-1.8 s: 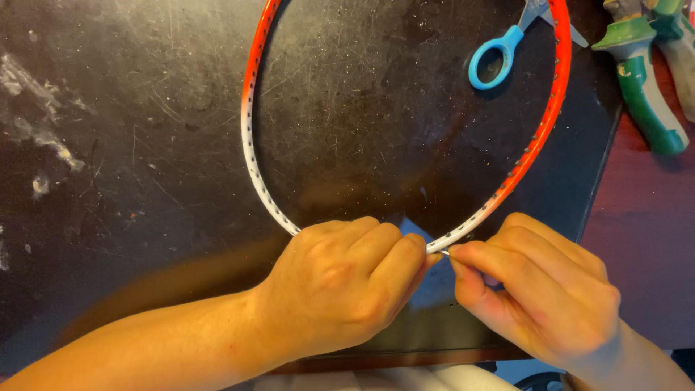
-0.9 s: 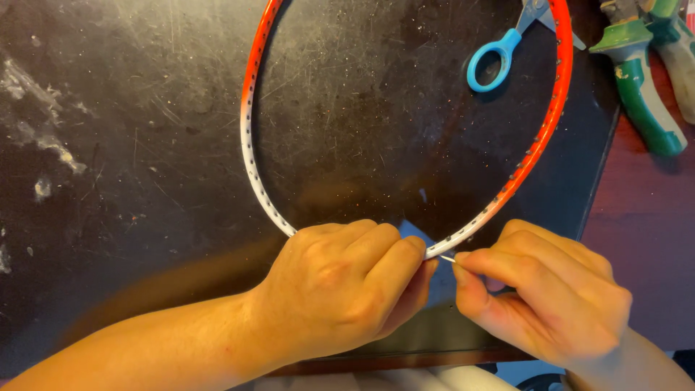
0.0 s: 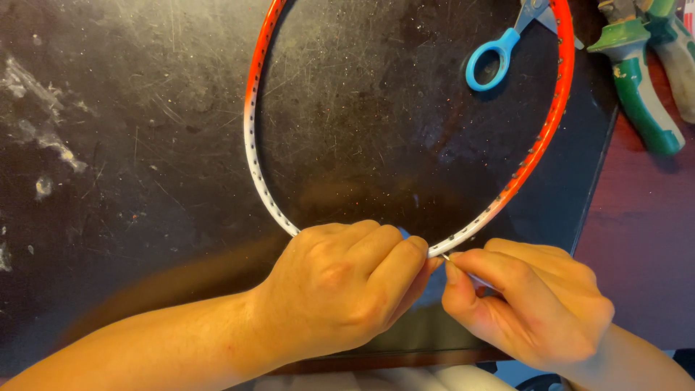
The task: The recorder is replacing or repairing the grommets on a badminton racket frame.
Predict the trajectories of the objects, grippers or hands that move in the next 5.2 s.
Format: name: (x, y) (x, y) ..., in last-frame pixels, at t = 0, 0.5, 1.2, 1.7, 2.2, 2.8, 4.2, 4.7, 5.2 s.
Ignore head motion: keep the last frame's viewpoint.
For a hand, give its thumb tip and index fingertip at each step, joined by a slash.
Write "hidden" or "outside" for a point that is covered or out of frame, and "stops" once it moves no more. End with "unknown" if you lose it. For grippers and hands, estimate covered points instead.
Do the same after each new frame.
red and white badminton racket: (408, 98) (409, 97) (408, 94) (412, 93) (421, 96) (397, 83) (399, 91) stops
white dental floss pick: (480, 282) (482, 278) (480, 278) (494, 283) (508, 289) (546, 280) hidden hidden hidden
left hand: (433, 266)/(404, 270) (433, 266)/(404, 268) (428, 270)/(402, 271) (432, 278)/(408, 274) (439, 276)/(403, 282) (421, 260)/(392, 260) (434, 271)/(391, 266) (434, 258)/(392, 264) (429, 259)/(387, 268)
right hand: (450, 260)/(466, 254) (448, 263)/(467, 250) (447, 261)/(463, 249) (451, 263)/(469, 250) (469, 274)/(475, 258) (541, 291)/(529, 270) (426, 282)/(442, 226) (419, 274)/(438, 224) (422, 280)/(438, 227)

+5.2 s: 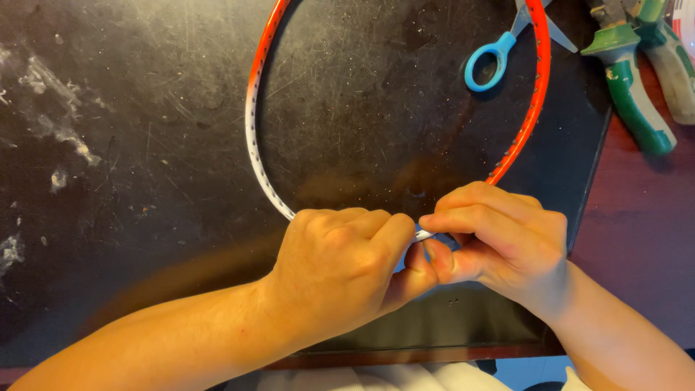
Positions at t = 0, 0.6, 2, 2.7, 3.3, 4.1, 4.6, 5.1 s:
red and white badminton racket: (397, 87) (412, 93) (408, 93) (423, 101) (441, 83) (433, 89) (440, 99) (443, 94)
left hand: (428, 248)/(388, 256) (417, 260)/(379, 262) (420, 253)/(378, 260) (414, 264)/(387, 269) (289, 19)/outside unknown
right hand: (420, 269)/(436, 218) (428, 258)/(443, 217) (422, 266)/(437, 224) (433, 255)/(449, 225) (452, 228)/(456, 208) (444, 228)/(448, 210) (452, 251)/(470, 228) (449, 270)/(470, 264)

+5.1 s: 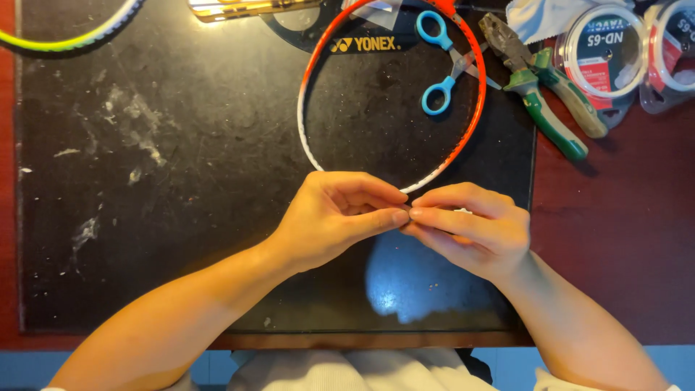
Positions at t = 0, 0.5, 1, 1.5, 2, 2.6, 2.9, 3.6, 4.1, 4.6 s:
red and white badminton racket: (392, 95) (388, 92) (401, 87) (402, 87) (405, 85) (401, 88) (400, 88) (397, 90) (393, 94) (389, 96)
small black grommet: (410, 215) (450, 166) (420, 203) (416, 201) (418, 198) (418, 197) (418, 199) hidden hidden hidden
left hand: (397, 216)/(403, 202) (379, 210)/(383, 181) (389, 200)/(385, 187) (394, 197)/(394, 179) (397, 197)/(396, 177) (399, 196)/(393, 182) (399, 195)/(381, 199) (405, 194)/(382, 200) (406, 199)/(364, 208) (405, 201)/(366, 212)
right hand: (411, 225)/(420, 208) (454, 175)/(456, 165) (432, 211)/(431, 196) (429, 203)/(429, 194) (426, 205)/(431, 190) (424, 206)/(431, 192) (424, 208)/(431, 195) (424, 212)/(434, 194) (444, 202)/(454, 185) (430, 210)/(443, 189)

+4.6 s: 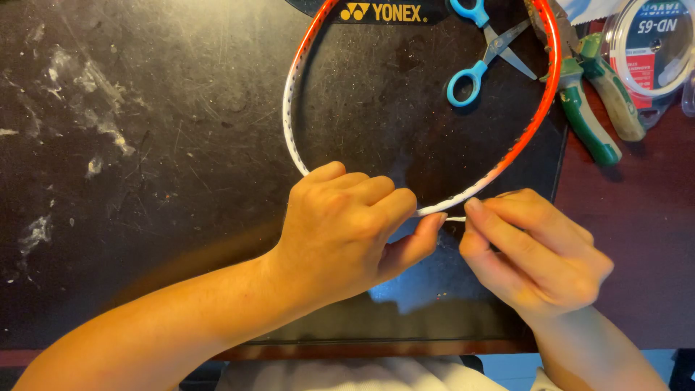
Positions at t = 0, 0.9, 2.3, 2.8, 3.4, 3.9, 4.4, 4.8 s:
red and white badminton racket: (421, 86) (441, 85) (440, 89) (437, 88) (440, 88) stops
left hand: (434, 216)/(388, 229) (425, 223)/(411, 222) (433, 226)/(417, 223) (432, 232)/(439, 206) (433, 224)/(427, 213) (434, 223)/(406, 229) stops
right hand: (459, 225)/(479, 203) (457, 227)/(462, 213) (455, 218)/(467, 213) (464, 225)/(472, 214) (452, 219)/(466, 211) (452, 218)/(465, 216) (459, 230)/(482, 217) (455, 229)/(478, 209)

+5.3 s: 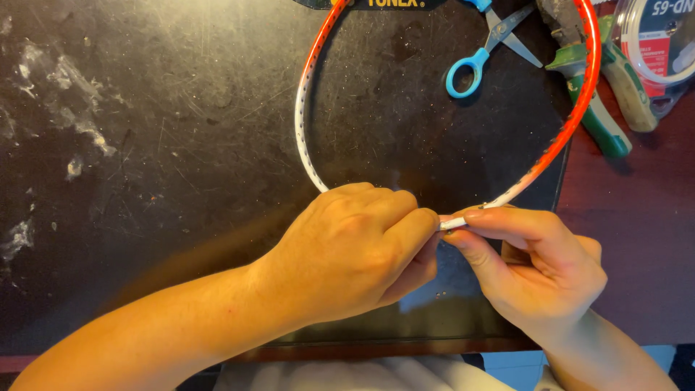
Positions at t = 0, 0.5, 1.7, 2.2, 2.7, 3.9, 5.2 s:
red and white badminton racket: (447, 89) (442, 88) (437, 93) (422, 87) (414, 85) (410, 91) (410, 94)
left hand: (426, 250)/(412, 244) (430, 237)/(408, 238) (428, 244)/(410, 242) (398, 241)/(402, 217) (399, 215)/(402, 198) (395, 230)/(395, 214) (400, 239)/(395, 217)
right hand: (458, 236)/(483, 213) (458, 234)/(478, 213) (452, 245)/(463, 212) (436, 232)/(447, 207) (427, 223)/(435, 201) (426, 226)/(437, 205) (423, 230)/(439, 211)

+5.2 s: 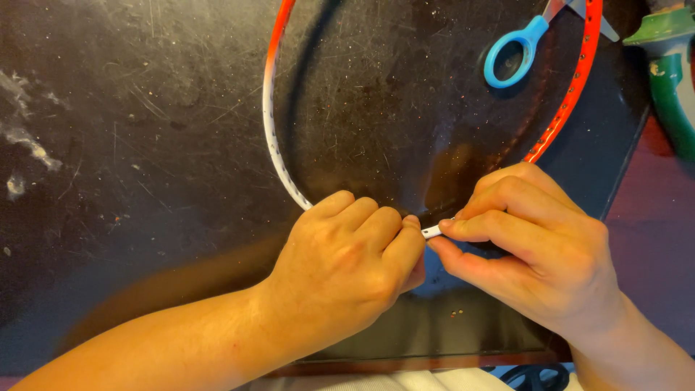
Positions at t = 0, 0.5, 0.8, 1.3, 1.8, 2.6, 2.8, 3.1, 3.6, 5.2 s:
red and white badminton racket: (431, 74) (431, 74) (431, 75) (430, 75) (427, 77) (427, 80) (429, 80) (430, 79) (429, 80) (435, 119)
left hand: (410, 257)/(406, 234) (411, 255)/(407, 232) (411, 254)/(407, 233) (416, 251)/(398, 252) (420, 256)/(400, 255) (418, 250)/(395, 256) (417, 254)/(397, 257) (418, 255)/(397, 256) (422, 242)/(395, 257) (438, 293)/(406, 283)
right hand: (439, 246)/(461, 228) (442, 248)/(456, 226) (441, 248)/(460, 229) (441, 250)/(462, 236) (438, 252)/(456, 236) stops

